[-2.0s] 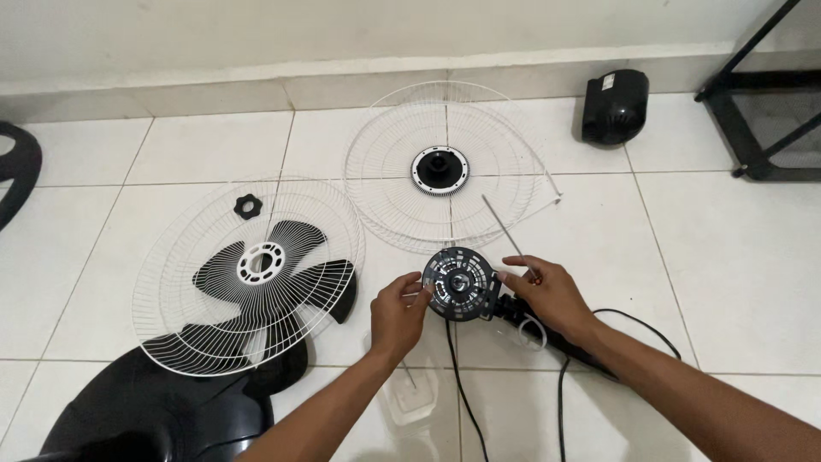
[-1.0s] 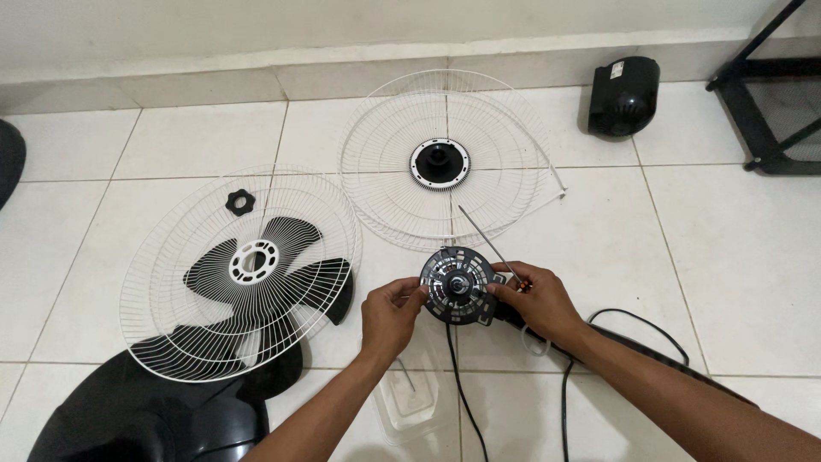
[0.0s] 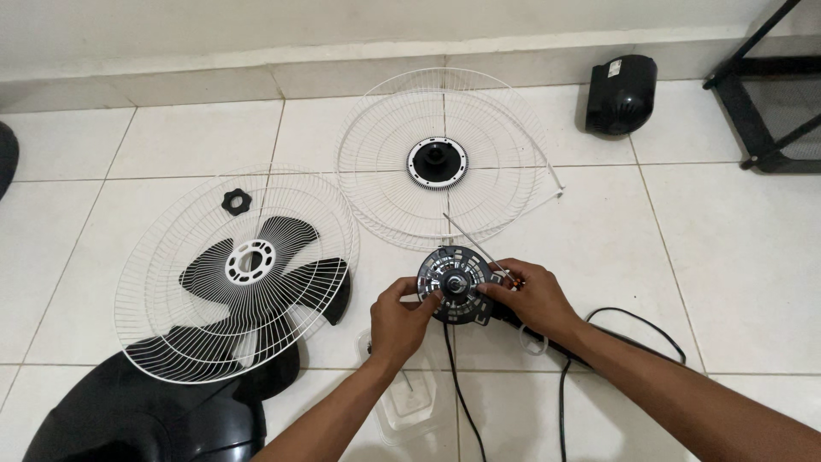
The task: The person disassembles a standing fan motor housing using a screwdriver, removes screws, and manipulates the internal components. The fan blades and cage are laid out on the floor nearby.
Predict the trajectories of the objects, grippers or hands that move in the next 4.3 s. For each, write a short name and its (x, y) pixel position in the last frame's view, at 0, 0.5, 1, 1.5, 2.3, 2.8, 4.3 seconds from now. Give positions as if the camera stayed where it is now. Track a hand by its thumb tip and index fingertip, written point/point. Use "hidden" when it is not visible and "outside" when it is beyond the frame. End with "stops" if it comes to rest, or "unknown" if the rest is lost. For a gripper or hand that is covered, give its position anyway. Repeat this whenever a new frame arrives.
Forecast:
long screwdriver with orange and black handle: (482, 252) (478, 254) (477, 253) (477, 253) (477, 254) (477, 255) (497, 276)
right hand: (482, 289)/(485, 276) (479, 290)/(479, 273) (480, 289)/(480, 273) (481, 288)/(479, 268) (480, 290)/(478, 273) (481, 291)/(479, 274) (508, 303)/(509, 303)

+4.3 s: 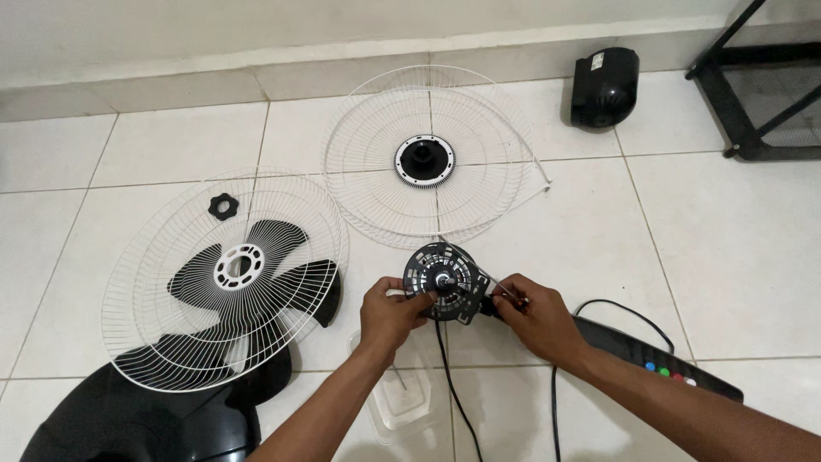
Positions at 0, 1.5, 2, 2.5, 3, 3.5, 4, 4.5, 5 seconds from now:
long screwdriver with orange and black handle: (485, 273) (417, 325) (413, 322) stops
left hand: (432, 297)/(415, 290) (425, 304)/(425, 301) stops
right hand: (497, 300)/(497, 300) (443, 312)/(434, 295) (442, 310)/(442, 298) (443, 312)/(448, 305) (443, 312)/(452, 306) (443, 311)/(446, 298) (458, 311)/(453, 307) (443, 312)/(449, 298) (457, 311)/(448, 301)

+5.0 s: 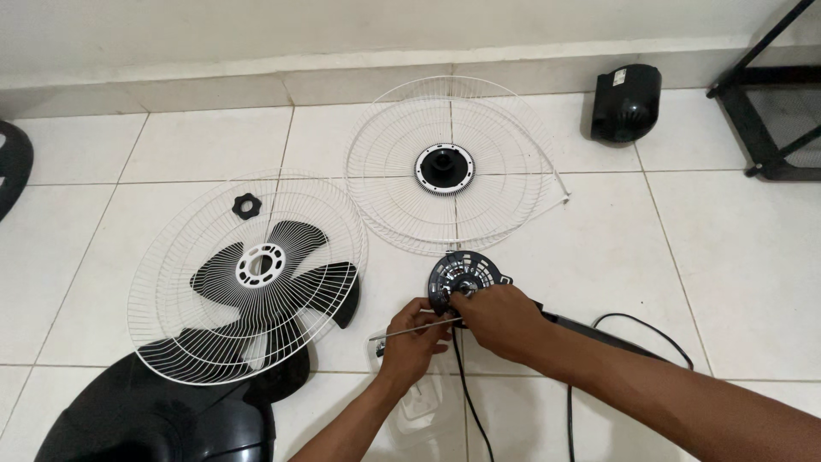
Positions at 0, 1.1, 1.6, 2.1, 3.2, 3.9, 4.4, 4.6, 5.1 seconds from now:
long screwdriver with orange and black handle: (430, 326) (482, 270) (468, 282) (460, 279) (468, 282) (471, 283) stops
right hand: (475, 319)/(466, 309) (496, 295)/(496, 289) (489, 300)/(492, 294) (485, 298)/(490, 294) (486, 299)/(494, 296) (484, 300)/(483, 290) (487, 300)/(486, 293) stops

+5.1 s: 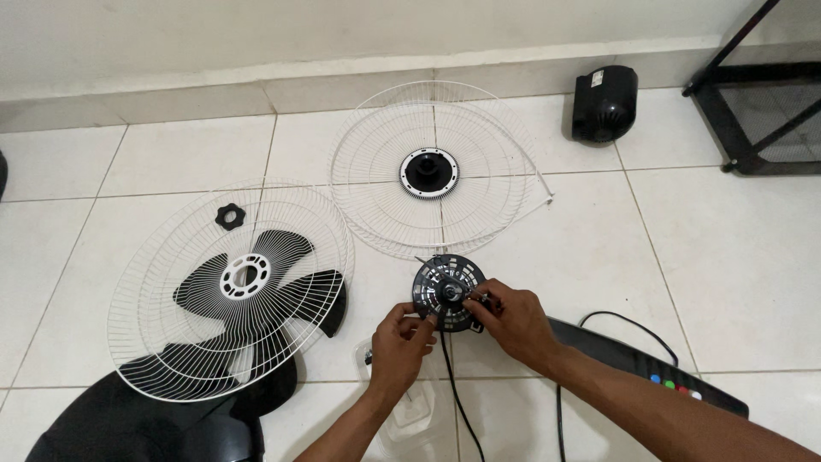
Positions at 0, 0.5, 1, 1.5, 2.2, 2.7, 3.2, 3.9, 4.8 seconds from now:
long screwdriver with orange and black handle: (459, 284) (457, 286) (457, 288) (462, 275) (478, 277) (486, 262) (490, 235) stops
fan motor on black stand column: (450, 293) (449, 293) (449, 293) (452, 294) (455, 281) (470, 264) stops
left hand: (432, 316)/(428, 311) (430, 315)/(428, 309) (433, 317)/(430, 314) (440, 320)/(437, 323) (433, 294)/(431, 294) (452, 254)/(447, 261) (461, 264)/(439, 255) (480, 281)/(446, 261) (478, 280)/(445, 264)
right hand: (470, 304)/(475, 299) (473, 304)/(475, 296) (471, 304)/(470, 296) (474, 298)/(477, 298) (494, 303)/(482, 281) (502, 291)/(491, 258) (513, 264)/(499, 242) (518, 266)/(495, 246) (517, 268)/(498, 251)

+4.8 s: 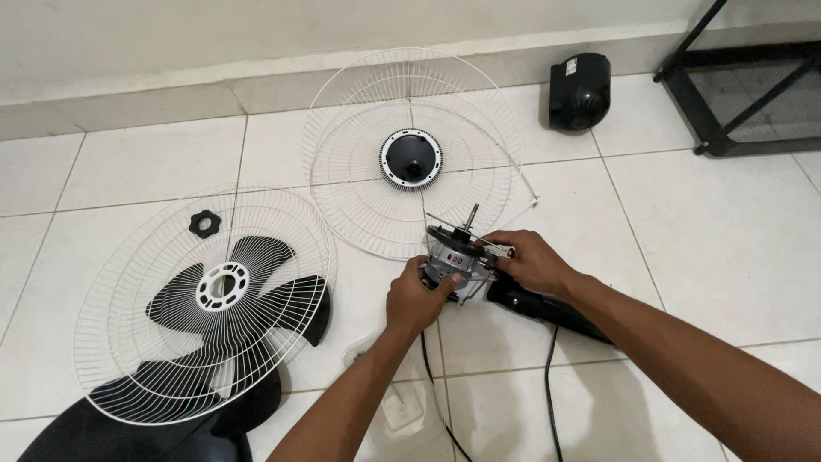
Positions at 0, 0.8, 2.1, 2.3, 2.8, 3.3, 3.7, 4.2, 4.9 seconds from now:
long screwdriver with orange and black handle: (471, 235) (470, 237) (471, 234) (470, 234) (471, 243) (465, 276) (462, 291) (464, 308) (540, 255)
fan motor on black stand column: (455, 262) (456, 262) (455, 262) (456, 262) (456, 268) (447, 284) (445, 288) (446, 299) (448, 297)
left hand: (459, 278)/(425, 263) (457, 277)/(424, 262) (457, 277)/(424, 265) (457, 276)/(424, 263) (453, 285)/(425, 267) (440, 309)/(416, 280) (435, 314)/(403, 272) (439, 314)/(422, 264) (468, 322)/(432, 273)
right hand: (497, 264)/(478, 247) (497, 263)/(479, 247) (501, 262)/(477, 246) (504, 263)/(479, 246) (505, 275)/(481, 254) (496, 301)/(471, 274) (496, 314)/(468, 284) (496, 328)/(466, 301) (571, 259)/(568, 249)

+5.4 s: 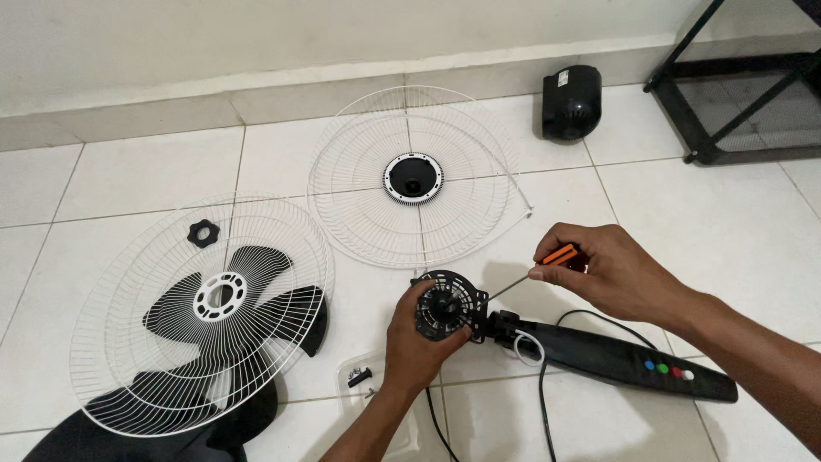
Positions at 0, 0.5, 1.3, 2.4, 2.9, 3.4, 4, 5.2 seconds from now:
long screwdriver with orange and black handle: (529, 276) (524, 272) (515, 274) (494, 269) (487, 267) stops
right hand: (526, 275)/(540, 268) (517, 272)/(531, 264) (522, 283)/(517, 268) (487, 276)/(515, 266) (490, 268)/(499, 263) (471, 261)/(495, 257) (475, 260)/(510, 246) (474, 263)/(502, 247)

